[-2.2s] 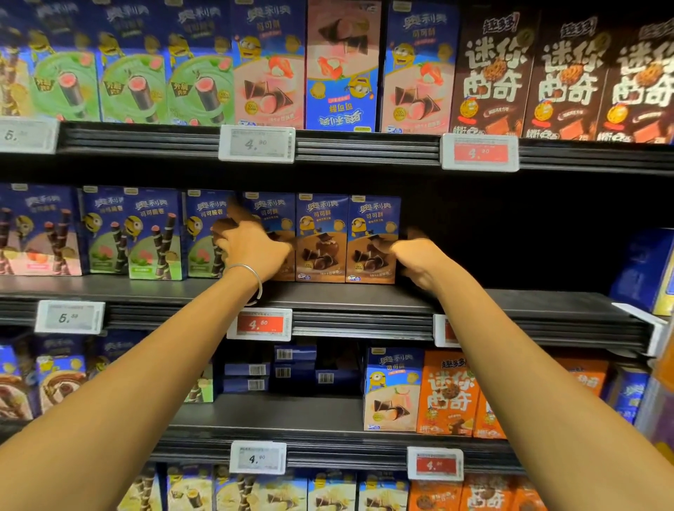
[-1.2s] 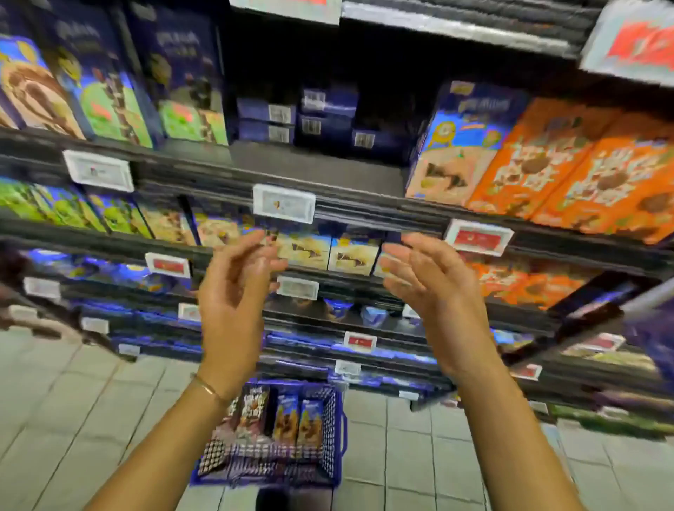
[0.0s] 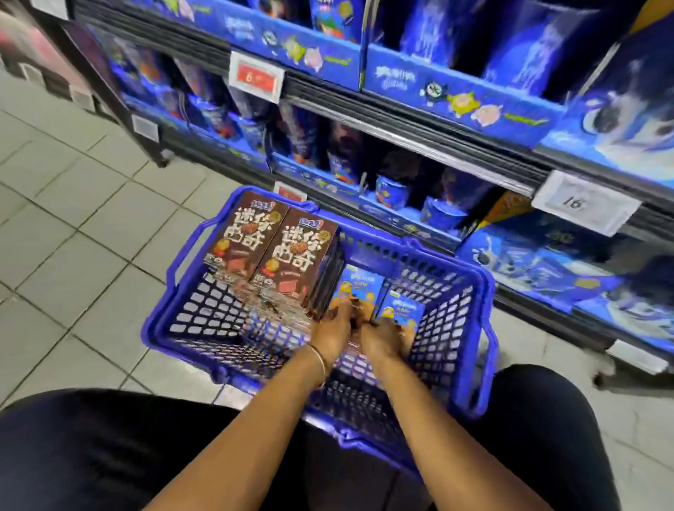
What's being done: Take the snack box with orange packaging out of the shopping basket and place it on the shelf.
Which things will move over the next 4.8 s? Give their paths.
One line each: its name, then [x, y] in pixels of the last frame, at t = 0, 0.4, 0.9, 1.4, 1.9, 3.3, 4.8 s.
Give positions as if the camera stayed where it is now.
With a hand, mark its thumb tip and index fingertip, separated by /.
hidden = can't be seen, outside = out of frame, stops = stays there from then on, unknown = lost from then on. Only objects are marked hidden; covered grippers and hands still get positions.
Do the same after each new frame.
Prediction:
orange and blue Oreo snack box: [399, 319] [402, 324] [404, 333] [398, 346] [395, 323] [382, 353] [415, 267]
orange and blue Oreo snack box: [356, 292] [357, 298] [365, 315] [369, 296] [360, 290] [372, 273] [362, 256]
orange and blue Oreo snack box: hidden hidden hidden hidden [346, 346] [334, 237] [334, 229]
left hand: [346, 298]/[354, 316] [348, 293]/[366, 314] [354, 286]/[358, 311] [373, 280]/[366, 279] [368, 283]/[359, 282] [382, 259]/[354, 244] [368, 235]/[362, 240]
right hand: [356, 315]/[363, 327] [341, 317]/[351, 322] [366, 326]/[363, 330] [398, 313]/[395, 317] [380, 327]/[401, 337] [397, 299]/[385, 304] [425, 279]/[416, 265]

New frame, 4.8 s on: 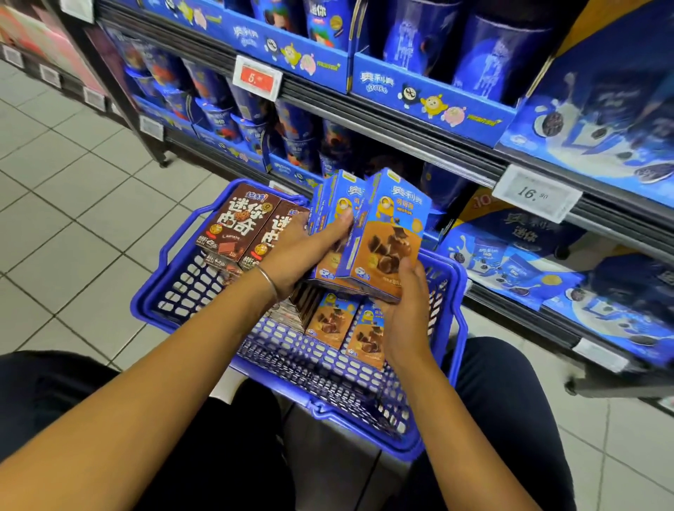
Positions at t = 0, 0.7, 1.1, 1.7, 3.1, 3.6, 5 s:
orange and blue Oreo snack box: [385, 235] [369, 228] [349, 217] [341, 211] [336, 206] [243, 30] hidden
orange and blue Oreo snack box: [339, 223] [334, 216] [339, 281] [333, 277] [329, 274] [204, 146] hidden
orange and blue Oreo snack box: [369, 334] [369, 334] [374, 323] [371, 323] [337, 324] [429, 155] hidden
orange and blue Oreo snack box: [332, 318] [332, 318] [332, 318] [332, 318] hidden [374, 88] hidden
left hand: [349, 217]/[344, 223] [369, 244]/[343, 214] [341, 224]/[349, 227] [331, 219]/[335, 225] [322, 213]/[329, 214] [217, 3]/[260, 61] unknown
right hand: [399, 258]/[392, 247] [391, 247]/[367, 243] [359, 326]/[375, 336] [356, 333]/[384, 337] [330, 306]/[343, 306] [418, 135]/[386, 173] unknown

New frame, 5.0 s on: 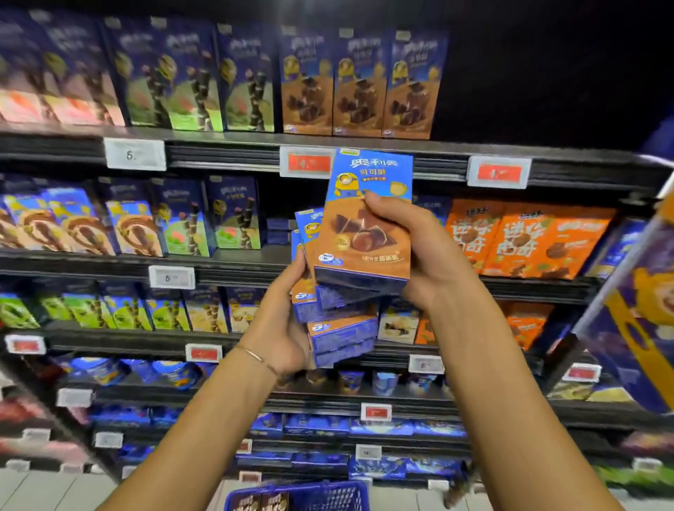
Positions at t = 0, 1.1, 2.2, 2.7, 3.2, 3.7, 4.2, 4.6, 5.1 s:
orange and blue Oreo snack box: [314, 248] [301, 252] [281, 251] [275, 156] [284, 48] [312, 24] [332, 34] [341, 32] [400, 32]
orange and blue Oreo snack box: [302, 290] [336, 312] [320, 313] [205, 154] [203, 43] [233, 16] [255, 25] [262, 32] [295, 65]
orange and blue Oreo snack box: [366, 216] [316, 79] [317, 36] stops
orange and blue Oreo snack box: [358, 290] [334, 238] [324, 237] [351, 134] [385, 80] [370, 85] stops
left hand: [311, 256]/[352, 276] [302, 239]/[342, 260] [282, 241]/[306, 246] [259, 192]/[215, 160] [266, 103]/[233, 83] [291, 78]/[257, 60] [308, 83]/[271, 59] [314, 80]/[274, 50] [297, 45]/[278, 47]
right hand: [362, 204]/[357, 209] [315, 80]/[343, 88] [308, 198]/[326, 206] [358, 106]/[347, 111] [389, 54]/[407, 60] [374, 75]/[397, 70] [374, 79]/[396, 77] [399, 25]/[401, 28] [374, 77]/[380, 64]

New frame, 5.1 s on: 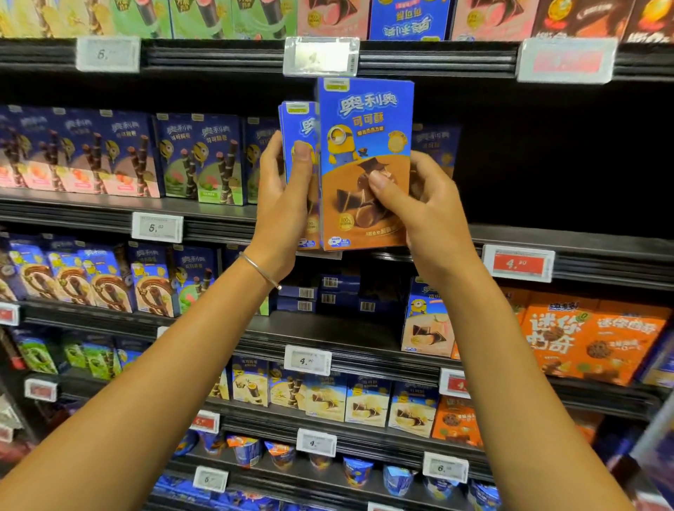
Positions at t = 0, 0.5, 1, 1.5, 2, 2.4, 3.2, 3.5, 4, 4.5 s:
orange and blue Oreo snack box: [365, 163] [452, 163] [441, 173] [462, 159] stops
orange and blue Oreo snack box: [301, 158] [306, 157] [319, 159] [336, 166] [349, 161] [339, 169] stops
orange and blue Oreo snack box: hidden hidden hidden [287, 119] [233, 151] [268, 153] [405, 174] stops
left hand: [301, 144]/[289, 141] [277, 135]/[287, 143] [289, 136]/[299, 146] [301, 130]/[302, 135] [221, 150]/[201, 132] [253, 148]/[237, 128] [353, 181]/[286, 134] [351, 195]/[287, 146] [357, 198]/[302, 148] [359, 198]/[303, 158]
right hand: [371, 176]/[381, 160] [447, 168]/[468, 164] [434, 177]/[465, 173] [340, 169]/[361, 154] [348, 163]/[379, 149] [344, 166]/[387, 147] [404, 184]/[435, 172] [400, 188]/[443, 168] [399, 188]/[439, 171] [408, 183]/[474, 167]

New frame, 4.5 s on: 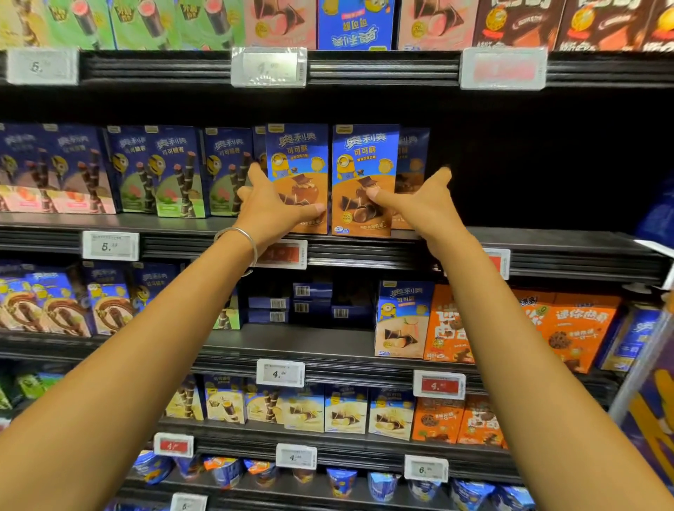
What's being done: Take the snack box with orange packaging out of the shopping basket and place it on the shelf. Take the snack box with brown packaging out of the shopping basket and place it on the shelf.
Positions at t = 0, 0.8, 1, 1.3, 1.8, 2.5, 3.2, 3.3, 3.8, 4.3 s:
orange and blue Oreo snack box: [298, 177] [302, 177] [303, 176] [304, 176] [315, 199] hidden hidden hidden hidden hidden
orange and blue Oreo snack box: [364, 180] [366, 179] [366, 179] [366, 179] [375, 201] hidden hidden hidden hidden hidden
left hand: [322, 205]/[264, 168] [337, 204]/[256, 163] [340, 212]/[253, 163] [339, 210]/[250, 165] [260, 240]/[235, 217] outside outside outside outside outside
right hand: [368, 189]/[432, 171] [368, 184]/[404, 179] [369, 185]/[405, 178] [371, 190]/[405, 180] [404, 246]/[410, 231] outside outside outside outside outside

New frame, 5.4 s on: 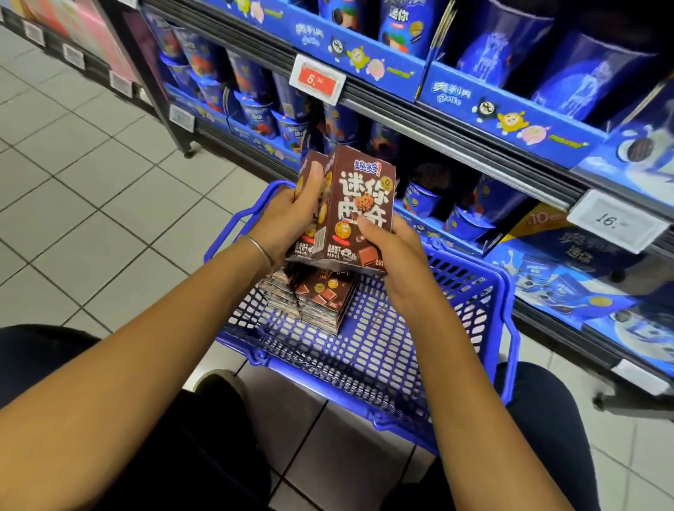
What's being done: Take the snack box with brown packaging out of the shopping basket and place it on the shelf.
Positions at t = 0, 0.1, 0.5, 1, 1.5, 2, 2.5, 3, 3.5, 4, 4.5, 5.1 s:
brown mini cookie box: [309, 205] [308, 190] [286, 236] [311, 268] [301, 271] [317, 274] [315, 272] [318, 255] [284, 198] hidden hidden hidden
brown mini cookie box: [356, 209] [351, 205] [332, 214] [320, 204] [315, 211] [317, 256] [316, 257] [320, 244] [290, 197] hidden hidden hidden
brown mini cookie box: [326, 287] [326, 287] [326, 287] [342, 285] [383, 213] [322, 184] [316, 182] [318, 170] [291, 75] hidden hidden hidden
brown mini cookie box: hidden hidden hidden hidden [327, 296] [327, 296] [330, 293] [392, 236] outside hidden hidden hidden
left hand: [323, 161]/[340, 198] [327, 162]/[342, 201] [336, 200]/[316, 199] [313, 180]/[322, 201] [316, 190]/[319, 199] [276, 174]/[335, 199] [270, 177]/[324, 199] [281, 178]/[326, 192] [240, 83]/[300, 125] unknown
right hand: [356, 217]/[359, 211] [351, 213]/[354, 207] [370, 218]/[347, 225] [352, 300]/[350, 301] [405, 245]/[399, 238] [393, 202]/[362, 200] [327, 303]/[338, 307] [396, 276]/[404, 263] [449, 68]/[441, 43] unknown

